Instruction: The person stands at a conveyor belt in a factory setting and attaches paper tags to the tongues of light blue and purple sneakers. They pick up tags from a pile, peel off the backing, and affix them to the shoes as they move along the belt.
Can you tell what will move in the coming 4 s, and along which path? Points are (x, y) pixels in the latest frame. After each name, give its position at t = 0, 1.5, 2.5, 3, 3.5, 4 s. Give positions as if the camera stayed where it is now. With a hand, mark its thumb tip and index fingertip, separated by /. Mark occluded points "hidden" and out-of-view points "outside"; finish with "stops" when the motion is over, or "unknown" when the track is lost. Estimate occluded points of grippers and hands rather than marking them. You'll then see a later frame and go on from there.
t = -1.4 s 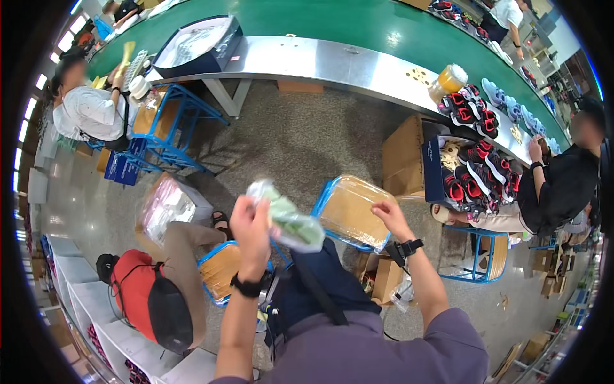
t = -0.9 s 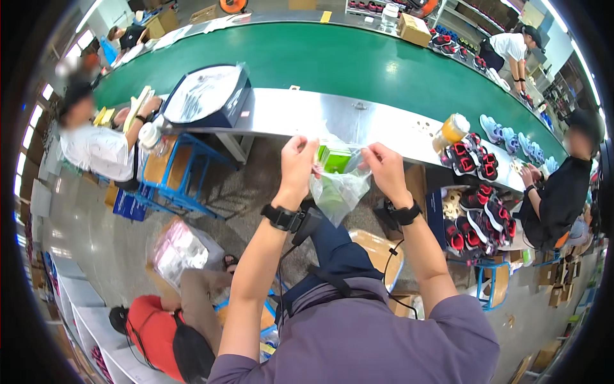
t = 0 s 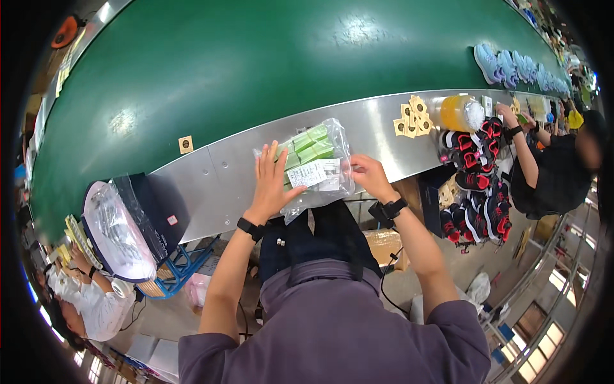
stack of white and green barcode tags: hidden hidden (375, 137) (398, 142) stops
brown tag with black circle: (186, 145) (175, 152) (169, 148) (410, 134) hidden hidden
left hand: (303, 187)/(285, 149) (174, 146)/(165, 153) (161, 139)/(158, 138) (409, 122)/(406, 121) (275, 160)/(250, 150) (253, 174)/(257, 174)
right hand: (347, 174)/(345, 164) (333, 189)/(326, 172) (375, 145)/(384, 136) (411, 138)/(404, 134) (379, 167)/(377, 161) (312, 181)/(317, 180)

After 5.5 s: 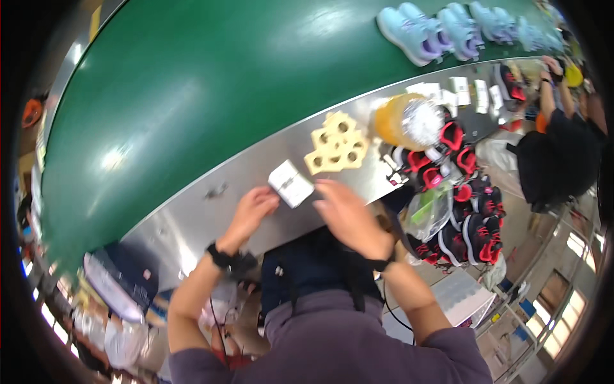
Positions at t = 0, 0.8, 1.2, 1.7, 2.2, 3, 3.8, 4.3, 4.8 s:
stack of white and green barcode tags: (290, 183) (258, 211) (250, 211) stops
white and green barcode tag: hidden hidden hidden (252, 211) (246, 222) (372, 143) (396, 147) (402, 136) (462, 169)
brown tag with black circle: hidden hidden hidden (354, 154) (352, 145) (384, 141) (396, 139) (405, 137) (462, 159)
pair of light blue and purple sneakers: (413, 34) (413, 34) (413, 34) (413, 34) (413, 34) (413, 34) (413, 34) (413, 34) (358, 34)
left hand: (272, 199)/(271, 190) (262, 222)/(258, 204) (248, 219)/(240, 206) (246, 211)/(236, 211) (238, 218)/(241, 212) (382, 140)/(388, 132) (391, 136)/(387, 124) (393, 146)/(399, 130) (401, 67)/(385, 53)
right hand: (322, 205)/(321, 186) (270, 211)/(273, 208) (373, 165)/(376, 163) (351, 130)/(358, 118) (368, 146)/(364, 144) (421, 131)/(421, 124) (421, 146)/(422, 137) (408, 137)/(410, 128) (470, 161)/(468, 152)

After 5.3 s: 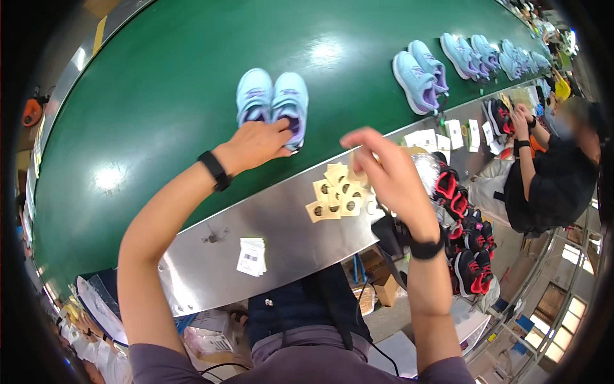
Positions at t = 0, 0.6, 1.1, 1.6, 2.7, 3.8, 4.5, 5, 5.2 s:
white and green barcode tag: hidden hidden hidden (259, 110) (243, 125) (233, 132) stops
pair of light blue and purple sneakers: (272, 108) (251, 125) (243, 126) (229, 131) (212, 140) (202, 150) stops
white and green barcode tag: hidden hidden hidden hidden hidden (247, 256) (421, 196) (397, 216) (390, 216)
brown tag with black circle: hidden hidden hidden hidden hidden (355, 223) (373, 214) (392, 205) (395, 205)
left hand: (287, 153)/(283, 139) (266, 110)/(272, 109) (260, 106)/(258, 106) (244, 91)/(251, 89) (234, 114)/(233, 93) (243, 250)/(240, 247) (423, 203)/(425, 199) (394, 207)/(387, 201) (389, 211)/(382, 204)
right hand: (362, 150)/(353, 149) (290, 104)/(286, 106) (273, 94)/(280, 86) (265, 89)/(262, 87) (238, 109)/(240, 106) (364, 221)/(363, 218) (466, 209)/(473, 203) (408, 221)/(424, 200) (403, 218)/(418, 198)

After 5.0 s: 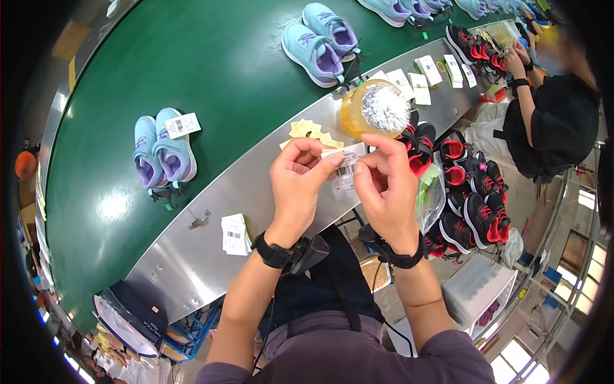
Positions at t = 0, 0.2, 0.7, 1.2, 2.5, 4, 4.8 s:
white and green barcode tag: (346, 165) (336, 165) (326, 128) (386, 10) (323, 23) (291, 61) (291, 61)
brown tag with black circle: (332, 152) (333, 150) (337, 145) outside hidden hidden (288, 72)
pair of light blue and purple sneakers: (319, 44) (319, 44) (319, 44) (319, 44) (311, 65) (285, 64) (257, 83)
left hand: (336, 154)/(327, 149) (330, 159)/(321, 153) (333, 156)/(334, 146) (360, 2)/(346, 3) (308, 18)/(313, 20) (323, 93)/(310, 78) (256, 208)/(237, 206)
right hand: (358, 167)/(368, 137) (349, 165)/(358, 135) (352, 140)/(343, 130) outside (327, 5)/(319, 11) (326, 14)/(327, 13) (349, 164)/(349, 159)

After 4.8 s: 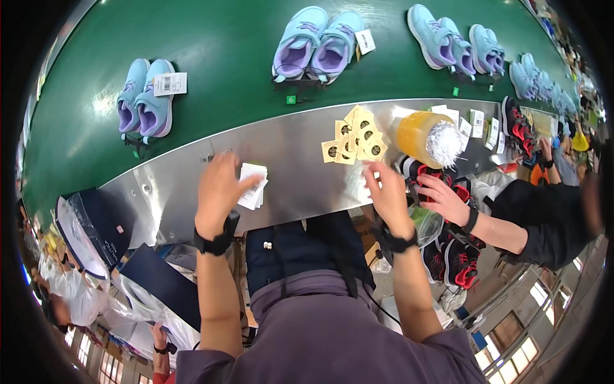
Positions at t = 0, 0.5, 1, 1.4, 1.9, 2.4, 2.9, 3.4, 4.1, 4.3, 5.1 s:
stack of white and green barcode tags: (252, 186) (299, 161) (331, 148) stops
white and green barcode tag: hidden hidden (309, 152) (320, 169) (416, 167) (439, 151) (448, 142) (478, 84) hidden hidden (441, 39)
brown tag with black circle: hidden (377, 154) (383, 156) (386, 152) (441, 165) (466, 148) hidden hidden hidden hidden hidden
left hand: (255, 176)/(235, 165) (309, 171)/(284, 160) (307, 144)/(294, 149) (319, 159)/(316, 154) (420, 170)/(425, 162) (444, 153)/(448, 143) (449, 138)/(444, 125) (491, 121)/(504, 117) (425, 37)/(424, 38) (427, 39)/(425, 39) (433, 26)/(431, 26)
right hand: (367, 171)/(367, 166) (373, 154)/(383, 151) (381, 158)/(386, 143) (386, 161)/(389, 153) (464, 163)/(464, 159) (517, 175)/(519, 165) (467, 141)/(474, 137) (508, 118)/(503, 112) (452, 47)/(445, 43) (438, 39)/(432, 32) (457, 25)/(444, 21)

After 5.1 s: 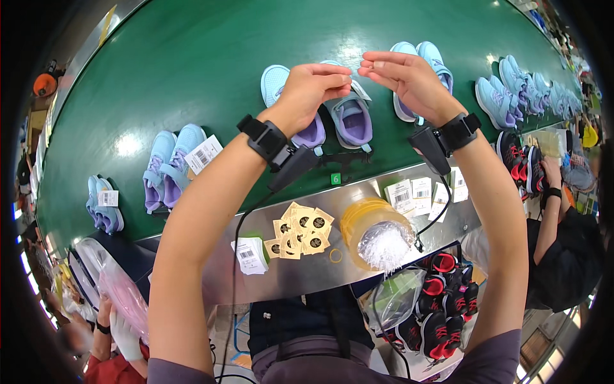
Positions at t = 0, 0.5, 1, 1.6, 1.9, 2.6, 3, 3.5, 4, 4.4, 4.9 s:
white and green barcode tag: (361, 90) (354, 95) (335, 105) (307, 121) stops
white and green barcode tag: hidden hidden hidden (256, 248) (255, 253) (314, 287) (338, 275) (388, 264) (376, 272) (397, 255) (409, 232)
brown tag with black circle: hidden hidden hidden hidden (319, 237) (329, 279) (354, 262) (396, 264) hidden hidden hidden
left hand: (346, 74)/(348, 73) (347, 76)/(341, 63) (337, 89)/(334, 74) (247, 242)/(240, 247) (245, 243)/(247, 245) (305, 276)/(302, 267) (337, 263)/(341, 247) (385, 262)/(393, 257) (374, 263)/(374, 248) (389, 258)/(389, 244) (405, 242)/(405, 229)
right hand: (381, 58)/(366, 58) (356, 73)/(353, 64) (340, 88)/(338, 82) (341, 314)/(342, 305) (325, 244)/(323, 232) (336, 285)/(338, 279) (388, 261)/(392, 256) (469, 301)/(474, 295) (397, 271)/(403, 260) (408, 259)/(414, 248) (419, 236)/(422, 221)

